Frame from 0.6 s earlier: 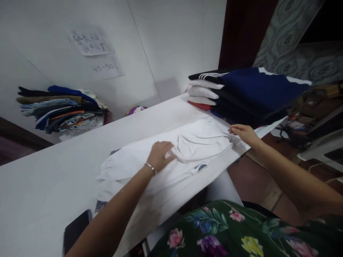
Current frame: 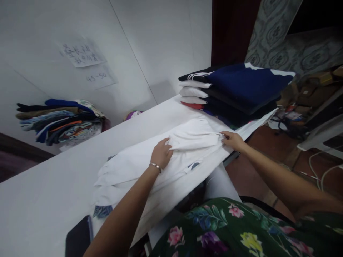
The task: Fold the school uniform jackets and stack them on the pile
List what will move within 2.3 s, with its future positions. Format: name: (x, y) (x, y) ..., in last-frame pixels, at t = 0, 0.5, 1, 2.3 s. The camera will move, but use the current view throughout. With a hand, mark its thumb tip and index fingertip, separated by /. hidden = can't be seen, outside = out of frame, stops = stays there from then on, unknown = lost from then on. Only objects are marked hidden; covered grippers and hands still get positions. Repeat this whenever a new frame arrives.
white jacket with denim trim: (159, 163) (164, 158) (169, 156) (178, 153)
left hand: (171, 151)/(173, 149) (176, 161)/(175, 154) (175, 148)/(173, 144) (107, 177)/(105, 184)
right hand: (222, 140)/(219, 134) (199, 139)/(195, 131) (190, 145)/(187, 137) (168, 151)/(166, 144)

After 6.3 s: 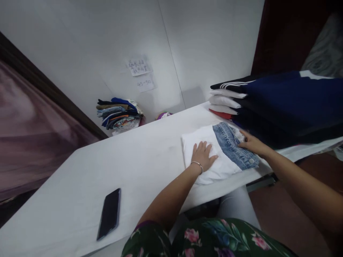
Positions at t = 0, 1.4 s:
right hand: (238, 143)/(239, 129) (221, 148)/(220, 139)

